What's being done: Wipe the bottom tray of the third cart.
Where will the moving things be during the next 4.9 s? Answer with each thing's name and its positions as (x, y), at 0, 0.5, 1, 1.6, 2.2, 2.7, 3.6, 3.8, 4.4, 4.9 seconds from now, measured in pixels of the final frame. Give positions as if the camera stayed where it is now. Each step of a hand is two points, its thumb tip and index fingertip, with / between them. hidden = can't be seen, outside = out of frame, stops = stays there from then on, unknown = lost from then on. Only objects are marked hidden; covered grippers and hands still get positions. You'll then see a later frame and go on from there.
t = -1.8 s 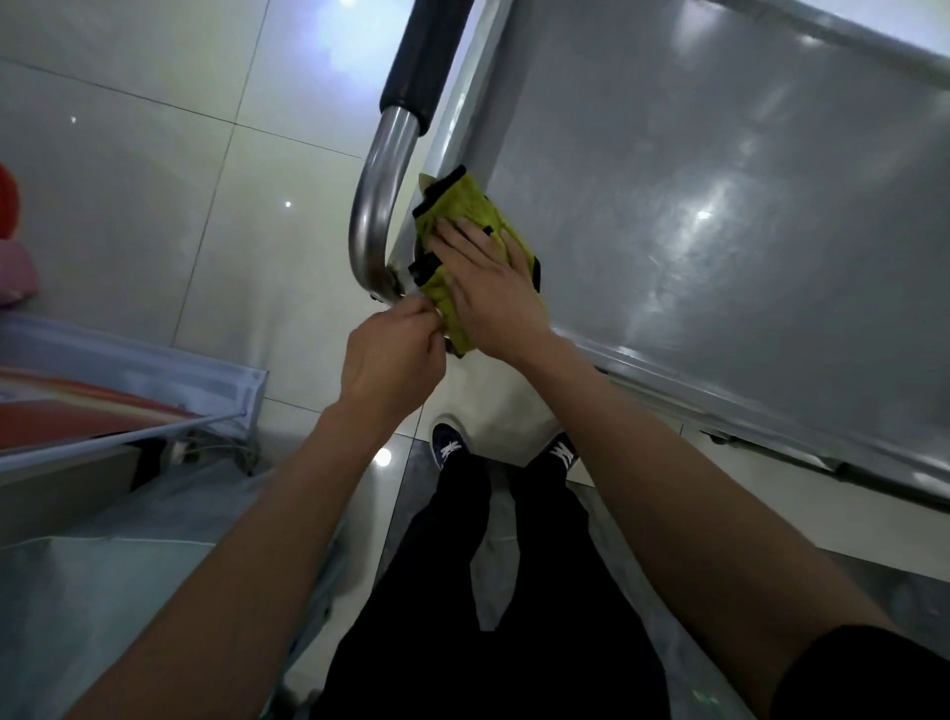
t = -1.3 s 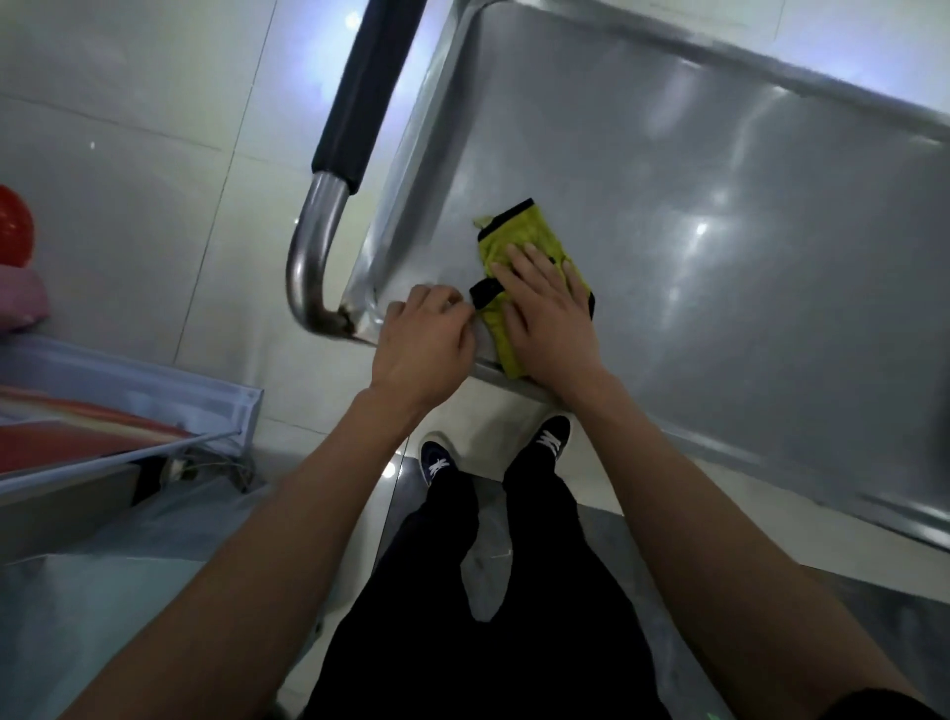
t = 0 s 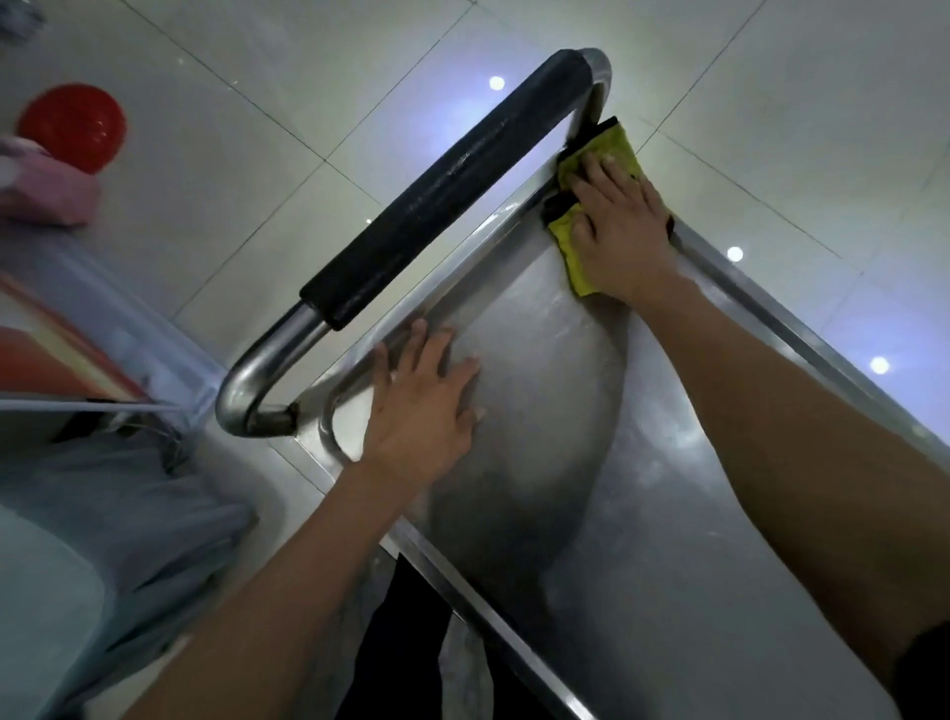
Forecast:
yellow cloth with black trim: (604, 208) (522, 272) (449, 333) (385, 400) (389, 410) (603, 250) (519, 475) (477, 539) (536, 513) (739, 343)
left hand: (478, 405)/(474, 355) (474, 406)/(471, 350) (365, 502)/(360, 479) (355, 538)/(315, 500) (388, 504)/(344, 452) (503, 382)/(487, 362) (456, 391)/(480, 351) (449, 388)/(477, 352) (516, 382)/(509, 351) (586, 340)/(592, 325)
right hand: (579, 210)/(573, 178) (497, 281)/(481, 245) (426, 344)/(412, 305) (363, 420)/(349, 375) (371, 433)/(362, 386) (591, 255)/(591, 217) (498, 492)/(491, 446) (456, 554)/(445, 508) (520, 533)/(508, 490) (716, 352)/(713, 317)

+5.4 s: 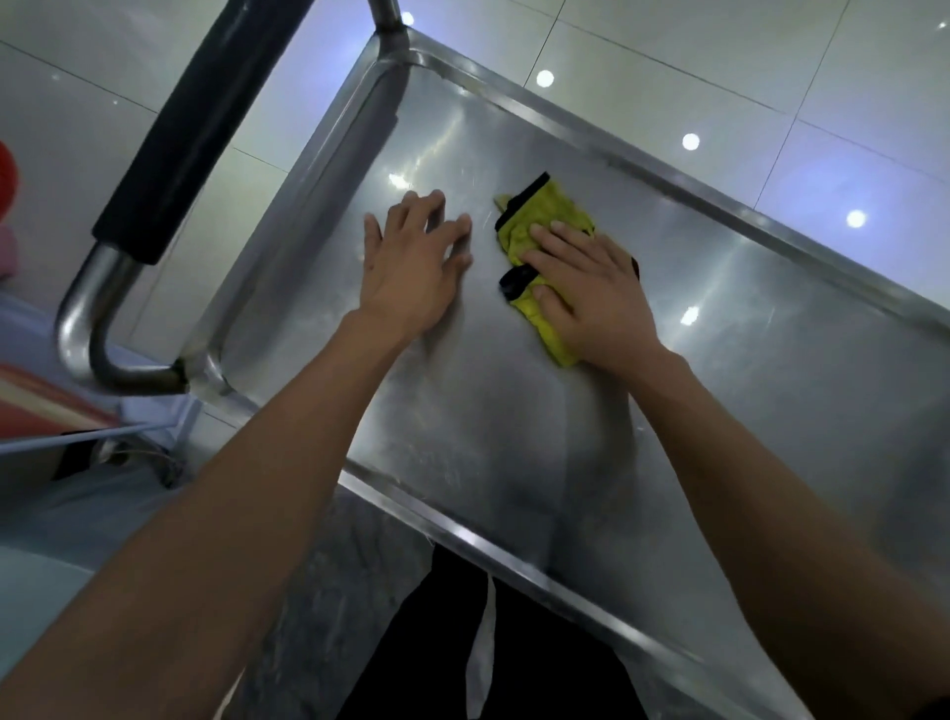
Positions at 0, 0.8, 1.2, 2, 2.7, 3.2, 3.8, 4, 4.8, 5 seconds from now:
yellow cloth with black trim: (561, 269) (472, 505) (623, 359) (647, 364) (613, 560) (751, 350) (793, 329) (741, 466) (783, 557) (836, 467)
left hand: (460, 249)/(458, 224) (521, 337)/(529, 288) (524, 329)/(533, 282) (531, 315)/(540, 264) (618, 368)/(649, 335) (654, 353)/(644, 343) (652, 358)/(650, 343) (677, 381)/(655, 338) (696, 423)/(694, 377) (736, 392)/(736, 355)
right hand: (538, 283)/(527, 248) (461, 525)/(441, 492) (614, 380)/(599, 342) (632, 383)/(614, 348) (607, 583)/(583, 560) (739, 364)/(724, 331) (774, 345)/(758, 308) (725, 489)/(707, 449) (769, 576)/(760, 536) (822, 486)/(815, 449)

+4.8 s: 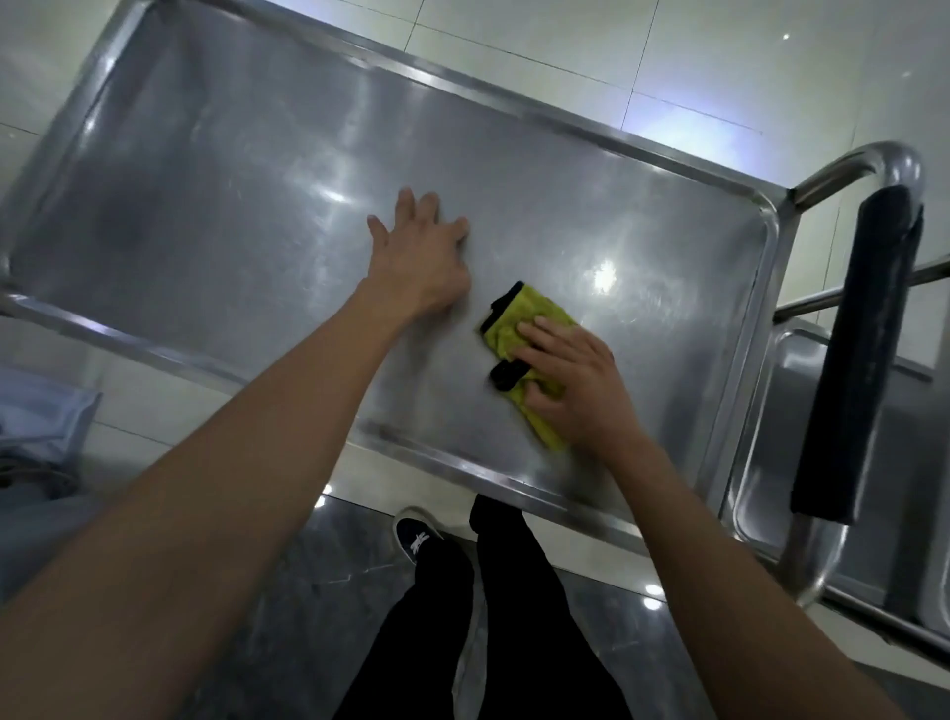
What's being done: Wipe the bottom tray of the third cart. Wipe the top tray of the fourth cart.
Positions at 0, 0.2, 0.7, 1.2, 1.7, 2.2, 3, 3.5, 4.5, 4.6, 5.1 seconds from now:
yellow cloth with black trim: (539, 364) (571, 281) (613, 140) (631, 293) (632, 451) (686, 508) (724, 292) (724, 201) (587, 385) (560, 397) (325, 439)
left hand: (452, 261)/(455, 230) (483, 231)/(484, 205) (529, 221)/(522, 207) (526, 239)/(524, 203) (590, 352)/(612, 322) (605, 358)/(623, 328) (615, 277)/(635, 236) (617, 279)/(640, 241) (433, 351)/(440, 328) (392, 359)/(401, 336) (209, 430)/(241, 396)
right hand: (531, 384)/(517, 349) (564, 300)/(553, 269) (606, 155)/(590, 128) (605, 296)/(621, 266) (621, 440)/(657, 425) (680, 489)/(729, 502) (696, 271)/(744, 268) (704, 193)/(711, 166) (544, 383)/(575, 362) (531, 393)/(553, 370) (315, 448)/(327, 405)

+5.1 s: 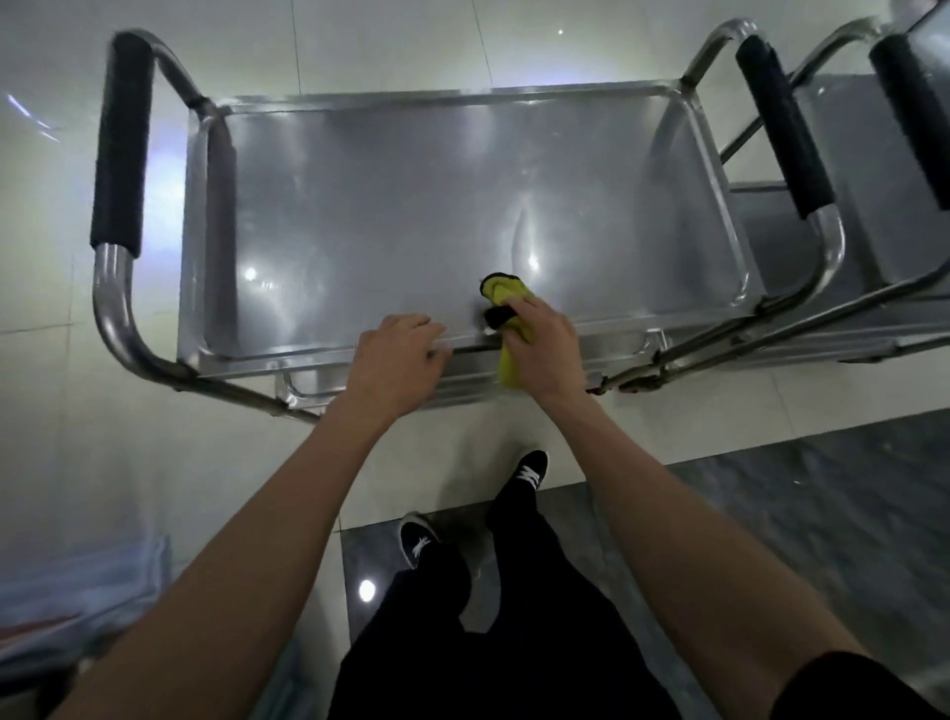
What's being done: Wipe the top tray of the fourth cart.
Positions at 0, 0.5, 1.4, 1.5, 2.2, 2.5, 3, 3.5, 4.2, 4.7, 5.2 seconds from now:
yellow cloth with black trim: (512, 324) (527, 448) (535, 400) (534, 388) (512, 338) (509, 337) (509, 337) (555, 329) (638, 322) (556, 322) (489, 330)
left hand: (444, 344)/(441, 326) (453, 470)/(443, 447) (483, 410)/(480, 389) (489, 397)/(488, 376) (487, 363)/(485, 365) (486, 364)/(485, 368) (492, 363)/(483, 372) (528, 362)/(517, 366) (525, 363)/(514, 367) (495, 363)/(491, 366) (483, 367)/(477, 368)
right hand: (510, 332)/(502, 303) (521, 453)/(518, 419) (534, 400)/(532, 378) (532, 388)/(530, 368) (508, 339)/(504, 324) (504, 340)/(499, 325) (506, 341)/(496, 324) (556, 332)/(547, 314) (634, 325)/(631, 306) (553, 326)/(546, 306) (485, 335)/(473, 317)

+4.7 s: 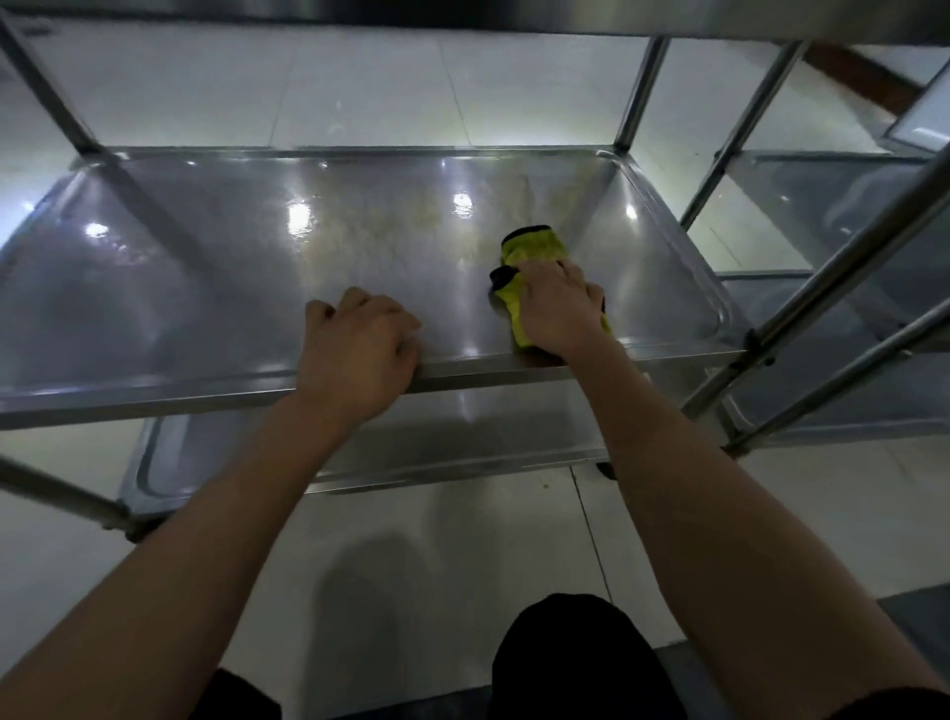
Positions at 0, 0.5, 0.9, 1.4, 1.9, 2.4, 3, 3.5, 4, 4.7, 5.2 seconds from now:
yellow cloth with black trim: (540, 286) (411, 291) (501, 282) (659, 255) (487, 255) (423, 252) (619, 240) (639, 239) (648, 238) (485, 268) (441, 287)
left hand: (409, 334)/(405, 347) (385, 346)/(379, 358) (438, 320)/(428, 313) (468, 310)/(467, 321) (435, 299)/(418, 320) (404, 302)/(381, 325) (421, 317)/(397, 342) (436, 310)/(420, 307) (431, 315)/(423, 328) (400, 321)/(391, 340) (284, 389)/(277, 373)
right hand: (533, 289)/(520, 262) (399, 294)/(381, 269) (499, 280)/(486, 257) (648, 261)/(644, 237) (479, 256)/(467, 234) (420, 250)/(400, 232) (618, 237)/(611, 220) (634, 237)/(630, 222) (645, 241)/(636, 223) (476, 269)/(468, 250) (428, 286)/(425, 267)

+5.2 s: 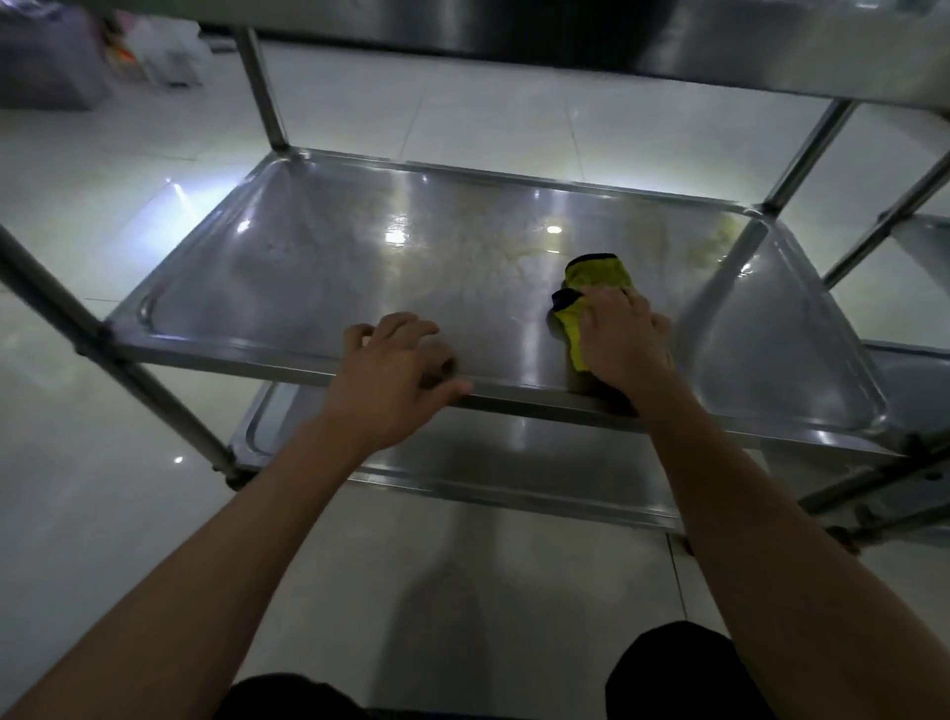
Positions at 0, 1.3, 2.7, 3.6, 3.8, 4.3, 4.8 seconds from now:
yellow cloth with black trim: (600, 310) (595, 331) (316, 305) (467, 294) (568, 301) (495, 279) (296, 249)
left hand: (461, 382)/(450, 367) (316, 372)/(318, 354) (274, 391)/(207, 310) (304, 343)/(290, 310) (342, 323)/(336, 302) (339, 324)/(331, 315) (328, 325)/(318, 312)
right hand: (590, 308)/(585, 290) (594, 338)/(587, 315) (295, 317)/(289, 283) (460, 292)/(447, 271) (563, 301)/(551, 278) (483, 280)/(471, 258) (276, 252)/(265, 240)

